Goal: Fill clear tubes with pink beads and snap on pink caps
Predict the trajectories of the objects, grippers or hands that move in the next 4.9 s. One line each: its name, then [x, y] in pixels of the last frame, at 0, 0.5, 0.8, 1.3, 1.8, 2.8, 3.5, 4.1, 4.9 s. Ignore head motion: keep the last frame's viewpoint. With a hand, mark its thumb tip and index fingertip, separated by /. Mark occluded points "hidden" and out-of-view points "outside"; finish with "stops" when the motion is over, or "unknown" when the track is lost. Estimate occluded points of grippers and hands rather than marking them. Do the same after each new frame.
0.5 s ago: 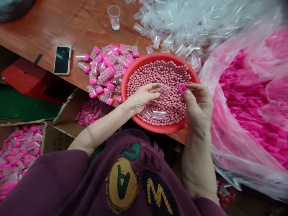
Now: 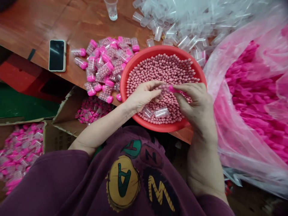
clear plastic tube: [164, 89] [163, 91] [165, 92] [164, 94] [162, 93] [162, 97] [159, 96] [160, 95] hidden
pink plastic cap: [171, 89] [175, 87] [171, 87] [177, 84] [165, 88] [166, 92] [166, 92] [165, 92] hidden
clear plastic tube: [148, 112] [148, 112] [148, 112] [148, 112] hidden hidden hidden hidden [148, 98]
left hand: [163, 91]/[166, 84] [160, 92]/[166, 85] [165, 91]/[169, 86] [162, 96]/[167, 87] [165, 90]/[164, 88] [173, 94]/[167, 92] [167, 94]/[167, 91] [170, 88]/[169, 91] [147, 96]/[150, 95]
right hand: [173, 92]/[170, 88] [175, 90]/[172, 87] [174, 91]/[170, 87] [178, 88]/[177, 82] [169, 92]/[164, 89] [155, 102]/[163, 88] [155, 101]/[165, 84] [150, 102]/[161, 85] [149, 103]/[147, 104]

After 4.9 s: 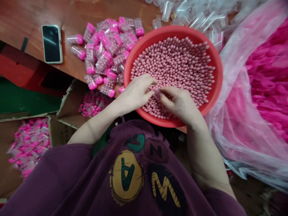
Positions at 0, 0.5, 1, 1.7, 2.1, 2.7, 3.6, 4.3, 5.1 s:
clear plastic tube: [155, 92] [177, 90] [183, 86] [195, 80] [179, 79] [178, 85] [170, 87] [173, 85] [164, 86]
pink plastic cap: hidden hidden hidden hidden [280, 79] [185, 78] [179, 77] [181, 81] [170, 82]
left hand: [155, 90]/[158, 89] [169, 89]/[174, 90] [164, 89]/[162, 94] [203, 87]/[193, 81] [180, 87]/[181, 76] [181, 83]/[186, 80] [174, 79]/[182, 85] [181, 84]/[185, 83] [176, 81]/[180, 83]
right hand: [157, 97]/[154, 98] [177, 84]/[180, 83] [193, 96]/[189, 97] [248, 76]/[257, 80] [273, 69]/[281, 72] [190, 82]/[184, 75] [183, 80]/[178, 78] [180, 89]/[182, 74] [156, 91]/[166, 80]

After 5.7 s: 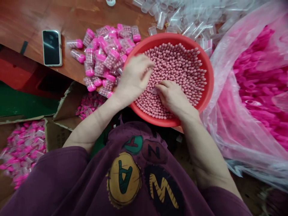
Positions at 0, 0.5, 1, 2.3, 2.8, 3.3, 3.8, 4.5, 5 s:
clear plastic tube: [154, 91] hidden hidden [162, 85] [163, 82] [160, 78] [158, 81] [159, 84] [161, 84]
pink plastic cap: hidden hidden hidden hidden hidden hidden hidden [172, 84] [167, 89]
left hand: [147, 69]/[151, 68] [160, 96]/[159, 97] [168, 103]/[170, 102] [160, 81]/[167, 79] [160, 86]/[166, 77] [157, 81]/[163, 74] [163, 75]/[161, 75] [163, 79]/[162, 79] [168, 80]/[164, 81]
right hand: [159, 92]/[153, 90] [162, 96]/[156, 97] [255, 123]/[272, 124] unknown

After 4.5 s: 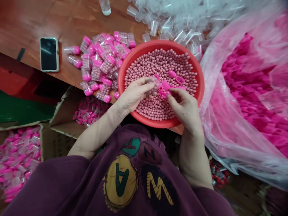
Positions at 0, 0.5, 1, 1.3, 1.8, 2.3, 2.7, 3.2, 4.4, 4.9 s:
clear plastic tube: [153, 86] [155, 86] [157, 87] [155, 85] [153, 85] [152, 88] [150, 87] [153, 86] [116, 42] hidden
pink plastic cap: [166, 86] [161, 91] [169, 84] [162, 82] [159, 83] [158, 85] [156, 84] [160, 83] hidden hidden
left hand: [157, 81]/[155, 81] [161, 83]/[158, 83] [162, 85]/[160, 83] [162, 86]/[162, 83] [166, 83]/[162, 84] [169, 89]/[162, 87] [165, 85]/[159, 88] [164, 83]/[158, 82] [120, 47]/[121, 37] [147, 29]/[146, 25]
right hand: [166, 96]/[164, 92] [160, 95]/[157, 86] [167, 88]/[166, 78] [166, 85]/[160, 80] [162, 92]/[161, 77] [148, 96]/[158, 81] [146, 94]/[154, 81] [148, 97]/[159, 77] [149, 93]/[150, 83] [226, 42]/[219, 44]

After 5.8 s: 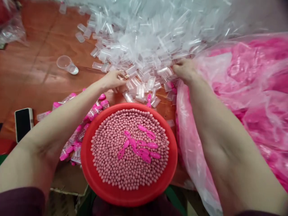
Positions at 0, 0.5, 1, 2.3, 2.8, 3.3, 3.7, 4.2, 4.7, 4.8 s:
few pink caps: [149, 100] [149, 103] [159, 99] hidden hidden hidden hidden hidden hidden hidden
handful of clear tubes: hidden hidden hidden [153, 62] [144, 83] [124, 127] [119, 131] [120, 138] [107, 148] [107, 148]
clear plastic tube: hidden hidden hidden hidden hidden hidden hidden [120, 167] [123, 153] [125, 151]
left hand: [128, 88]/[128, 82] [151, 102]/[152, 99] [156, 111]/[156, 105] unknown
right hand: [176, 66]/[173, 68] [167, 88]/[166, 88] [160, 109]/[156, 105] [163, 46]/[169, 45] unknown

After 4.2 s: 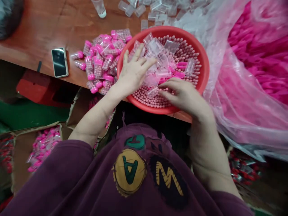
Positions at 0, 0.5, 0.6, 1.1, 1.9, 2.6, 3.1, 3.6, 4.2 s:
handful of clear tubes: [158, 61] [150, 59] stops
clear plastic tube: [153, 92] [156, 83] [156, 82] [165, 84] [164, 81] [164, 76] [166, 77] [170, 84] [165, 86]
pink plastic cap: hidden hidden hidden hidden [179, 62] [190, 82] [188, 82] [190, 74] [175, 78]
left hand: [145, 76]/[155, 61] [151, 94]/[151, 96] [152, 92]/[153, 93] [153, 89]/[159, 87] [168, 92]/[167, 88] [156, 89]/[159, 89] [158, 95]/[160, 94] [168, 92]/[173, 89] [166, 83]/[169, 82]
right hand: [159, 91]/[156, 88] [160, 94]/[156, 94] [176, 86]/[170, 86] [169, 86]/[170, 84] [174, 68]/[176, 66] [186, 86]/[181, 81] [185, 85]/[182, 76] [187, 78]/[190, 71] [176, 80]/[175, 74]

